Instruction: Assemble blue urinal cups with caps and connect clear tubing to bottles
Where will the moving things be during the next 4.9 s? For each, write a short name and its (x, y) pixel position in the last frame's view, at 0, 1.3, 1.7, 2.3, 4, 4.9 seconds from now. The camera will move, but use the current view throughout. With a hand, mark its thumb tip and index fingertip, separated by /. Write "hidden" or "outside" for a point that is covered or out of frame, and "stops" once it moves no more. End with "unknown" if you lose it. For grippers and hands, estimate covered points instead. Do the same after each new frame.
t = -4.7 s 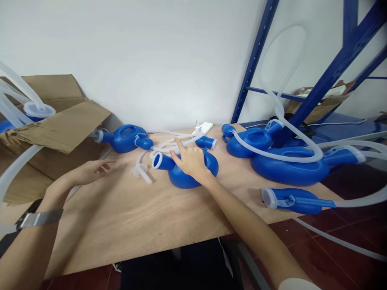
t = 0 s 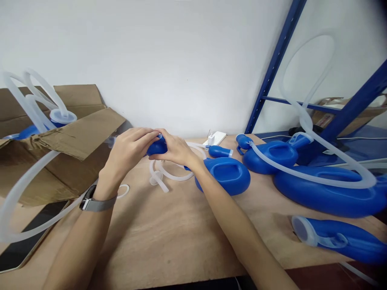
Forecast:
blue urinal cup with handle: (157, 145) (145, 146) (148, 143) (144, 149) (153, 140) (122, 136)
white plastic ring: hidden (131, 142) (136, 138) (129, 143) (134, 188) (134, 188)
coiled clear tubing with connector: (177, 164) (175, 162) (175, 162) (173, 162) (171, 164) (170, 151)
left hand: (155, 138)/(161, 133) (138, 145)/(131, 148) (137, 146)/(133, 150) (141, 141)/(136, 137) unknown
right hand: (149, 156)/(152, 132) (143, 157)/(144, 137) (146, 155)/(148, 134) (143, 160)/(144, 141) (154, 151)/(155, 126) (142, 142)/(138, 155)

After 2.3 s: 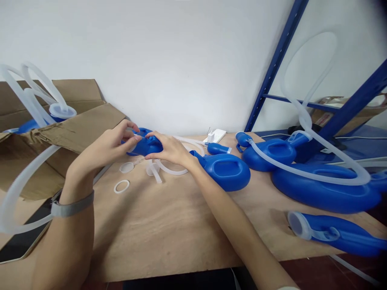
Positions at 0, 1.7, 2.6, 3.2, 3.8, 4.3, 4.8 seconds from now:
blue urinal cup with handle: (145, 145) (154, 136) (123, 131) (122, 130) (125, 127) (125, 129) (121, 130)
white plastic ring: (130, 139) (135, 184) stops
coiled clear tubing with connector: (173, 159) (171, 160) (170, 147) (170, 146) (171, 144) stops
right hand: (144, 156)/(144, 138) (154, 147)/(155, 123) (143, 138)/(139, 151) (144, 137)/(144, 148) (147, 137)/(148, 144) (148, 139)/(150, 144) (149, 139)/(149, 149)

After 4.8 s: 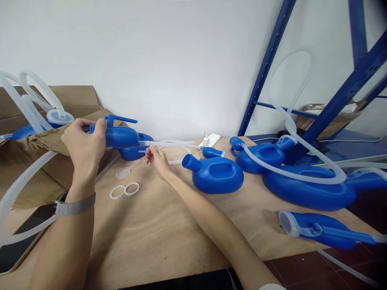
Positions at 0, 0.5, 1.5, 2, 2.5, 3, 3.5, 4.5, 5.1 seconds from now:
blue urinal cup with handle: (119, 136) (131, 139) (135, 144) (132, 146) (116, 132) (122, 148) (128, 164) (166, 170) (163, 191)
coiled clear tubing with connector: (169, 149) (174, 148) (173, 141) (170, 139) (165, 150) (171, 149) (171, 156) stops
left hand: (102, 121)/(96, 127) (117, 125)/(114, 131) (119, 141)/(118, 139) (121, 136)/(121, 145) (104, 127)/(102, 130) (112, 133)/(110, 138) (130, 147)/(126, 151) (159, 161)/(161, 166) (160, 183)/(159, 181)
right hand: (146, 145)/(146, 153) (170, 139)/(164, 142) (167, 135)/(166, 141) (162, 122)/(162, 134) (175, 132)/(174, 137) (166, 141)/(161, 148) (158, 197)/(162, 188) (192, 176)/(195, 166) (192, 174)/(194, 165)

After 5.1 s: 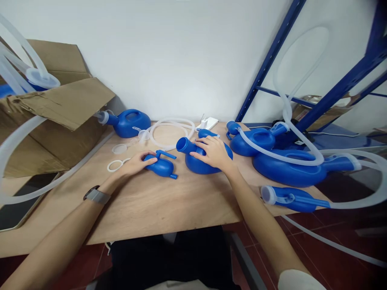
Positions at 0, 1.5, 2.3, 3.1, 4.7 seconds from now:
blue urinal cup with handle: (161, 166) (166, 159) (169, 162) (171, 162) (165, 166)
white plastic ring: (127, 161) (131, 161) (154, 159) (156, 161) (151, 166)
left hand: (159, 158)/(157, 157) (138, 162)/(136, 157) (162, 161)/(159, 153) (168, 148)/(168, 149) (125, 162)/(119, 159)
right hand: (190, 151)/(192, 144) (165, 173)/(169, 154) (168, 176)/(170, 153) (167, 175)/(171, 155) (163, 172)/(167, 157)

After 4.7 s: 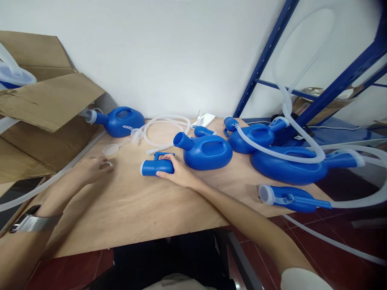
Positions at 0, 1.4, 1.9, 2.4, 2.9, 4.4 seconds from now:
blue urinal cup with handle: (157, 168) (149, 160) stops
white plastic ring: (106, 167) (174, 140) (173, 141) (169, 147) hidden (180, 138)
white plastic ring: (142, 168) hidden hidden (131, 159) stops
translucent cap with strap: (111, 150) (111, 150) (111, 150) (111, 150) (111, 150) (103, 140)
blue urinal bottle: (207, 152) (202, 154) (201, 155) (197, 158) (197, 159) (206, 151)
left hand: (116, 164)/(109, 161) (181, 144)/(177, 136) (180, 137)/(175, 136) (171, 113)/(185, 136) (182, 121)/(186, 138) (109, 141)/(98, 133)
right hand: (156, 175)/(160, 158) (195, 147)/(197, 139) (193, 149)/(195, 140) (188, 153)/(190, 143) (188, 153)/(190, 143) (163, 165)/(156, 154)

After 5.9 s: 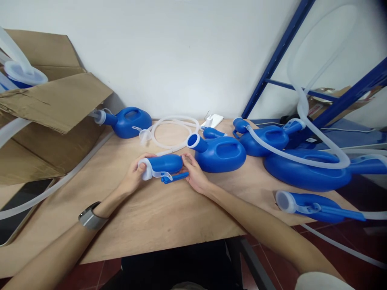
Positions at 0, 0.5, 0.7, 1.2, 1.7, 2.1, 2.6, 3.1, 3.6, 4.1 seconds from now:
blue urinal cup with handle: (164, 165) (165, 160) (169, 158) (160, 169) (163, 161) (164, 164) (163, 165) (155, 169) (158, 175) (158, 176)
translucent cap with strap: (146, 168) (151, 167) (156, 161) (158, 151) (156, 144) (159, 146) (158, 148) (153, 150) (158, 157) (155, 156)
left hand: (144, 162)/(156, 160) (152, 159)/(153, 164) (149, 163)/(157, 160) (147, 156)/(164, 155) (152, 151)/(138, 135) (174, 181)/(149, 140) (174, 180)/(154, 148) (161, 169)/(149, 148) (163, 173)/(154, 154) (163, 169)/(152, 158)
right hand: (181, 153)/(180, 156) (175, 163)/(180, 146) (181, 156)/(178, 152) (177, 155)/(164, 167) (168, 161)/(169, 149) (167, 168)/(169, 157) (166, 171)/(166, 155) (163, 178)/(171, 143) (167, 206)/(159, 161) (166, 196)/(164, 167)

